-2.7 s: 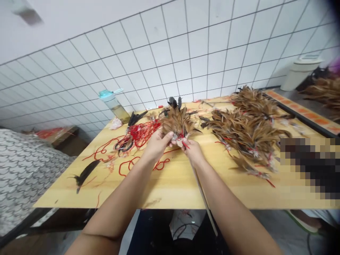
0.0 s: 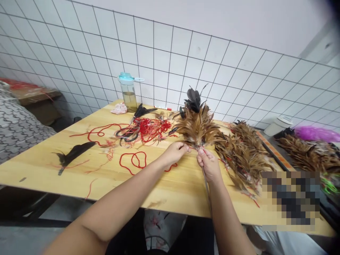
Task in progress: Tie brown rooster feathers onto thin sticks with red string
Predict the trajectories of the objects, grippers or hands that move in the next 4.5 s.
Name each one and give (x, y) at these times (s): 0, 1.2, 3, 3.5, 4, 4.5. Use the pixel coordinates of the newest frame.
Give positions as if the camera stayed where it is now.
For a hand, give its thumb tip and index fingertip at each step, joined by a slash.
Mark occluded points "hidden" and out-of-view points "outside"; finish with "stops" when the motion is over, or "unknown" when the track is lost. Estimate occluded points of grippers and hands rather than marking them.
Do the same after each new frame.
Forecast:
brown and black feather duster on a stick: (198, 132) (195, 138) (196, 135) (193, 137) (189, 136) (191, 130)
left hand: (189, 147)/(190, 152) (192, 157)/(194, 161) unknown
right hand: (199, 149)/(199, 154) (200, 156)/(200, 154) (200, 157)/(199, 162) (203, 159)/(203, 152) (197, 161)/(200, 153) (192, 161)/(199, 148)

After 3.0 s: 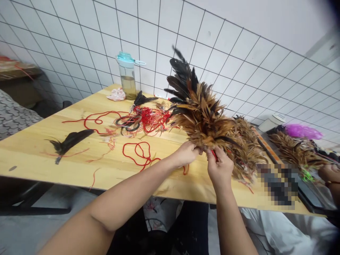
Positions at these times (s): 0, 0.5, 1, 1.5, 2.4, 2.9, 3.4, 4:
brown and black feather duster on a stick: (205, 127) (201, 129) (196, 128) (199, 122) (205, 127) (205, 125) (192, 124) (204, 122)
right hand: (209, 150)/(206, 154) (209, 152)/(210, 144) (202, 152)/(205, 145) (199, 153)/(205, 141) (208, 153)/(207, 159) (212, 151)/(207, 154) (205, 147)/(202, 150) (202, 148)/(199, 157)

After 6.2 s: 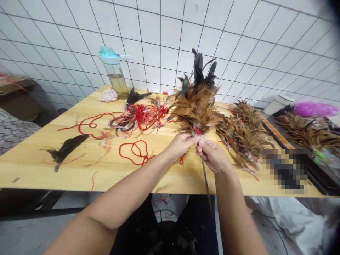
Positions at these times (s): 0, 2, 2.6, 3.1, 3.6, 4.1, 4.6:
brown and black feather duster on a stick: (197, 115) (190, 118) (187, 115) (191, 118) (190, 117) (198, 117) (200, 118)
long red string: (142, 154) (155, 147) (148, 150) (143, 152) (147, 150) (149, 151) (157, 155)
left hand: (203, 137)/(200, 144) (201, 135)/(191, 142) unknown
right hand: (198, 140)/(199, 150) (196, 140)/(192, 144) (188, 140)/(186, 141) (193, 135)/(189, 140) (195, 135)/(194, 144) (199, 135)/(199, 143) (199, 133)/(199, 141)

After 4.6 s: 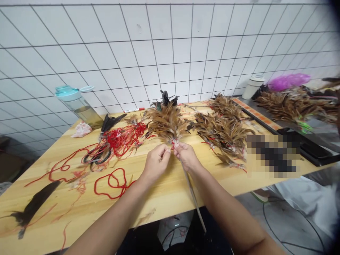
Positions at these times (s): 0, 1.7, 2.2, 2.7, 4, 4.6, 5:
brown and black feather duster on a stick: (169, 127) (174, 127) (175, 124) (177, 120) (150, 132) (150, 130) (168, 119)
long red string: (121, 185) (130, 172) stops
small bunch of brown feathers: (232, 163) (233, 163) (229, 148) (209, 131) (157, 142) (159, 140) hidden
left hand: (169, 151)/(168, 157) (234, 166)/(234, 165) (230, 153)/(233, 154) (217, 135)/(220, 132) (160, 148)/(164, 150) (160, 148)/(163, 141) (160, 144)/(160, 138)

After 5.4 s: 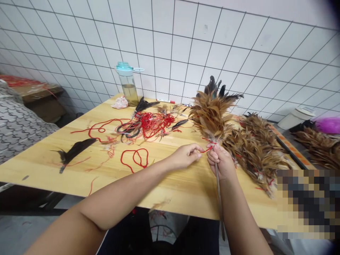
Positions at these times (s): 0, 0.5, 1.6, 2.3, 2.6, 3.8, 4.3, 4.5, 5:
brown and black feather duster on a stick: (212, 122) (203, 126) (197, 147) (170, 192) (229, 107) (198, 112) (196, 117) (195, 115) (193, 115)
long red string: (141, 159) (142, 157) (142, 153) (138, 153) (145, 152) (142, 159) stops
left hand: (202, 155)/(204, 154) (195, 145)/(194, 150) (184, 132)/(184, 136) (181, 131)/(179, 132) (190, 145)/(190, 143) (195, 143)/(196, 147) (186, 131)/(184, 144) (181, 124)/(178, 138) (178, 123)/(175, 135)
right hand: (215, 144)/(209, 146) (203, 146)/(204, 156) (230, 162)/(226, 162) (226, 182)/(219, 185) (240, 148)/(244, 165) (199, 132)/(202, 142) (197, 135)/(195, 141) stops

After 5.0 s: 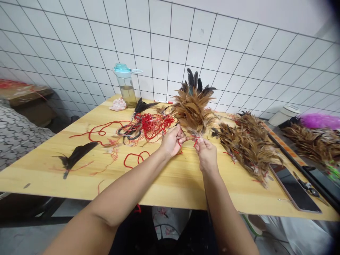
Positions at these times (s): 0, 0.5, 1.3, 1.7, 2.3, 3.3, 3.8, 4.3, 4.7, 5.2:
brown and black feather duster on a stick: (194, 115) (190, 116) (191, 114) (187, 116) (194, 118) (196, 123) (208, 121) (197, 121) (192, 120) (195, 118)
left hand: (181, 124)/(178, 135) (199, 140)/(196, 142) (199, 139)/(197, 142) (195, 141)/(196, 142) (196, 144)/(194, 146) (197, 145)/(195, 148) (201, 145)/(200, 144) (201, 146)/(196, 152) (200, 143)/(199, 149) (201, 143)/(200, 147)
right hand: (197, 135)/(197, 143) (196, 141)/(191, 140) (195, 147)/(192, 144) (193, 145)/(191, 145) (193, 148)/(193, 153) (195, 146)/(195, 150) (202, 142)/(202, 148) unknown

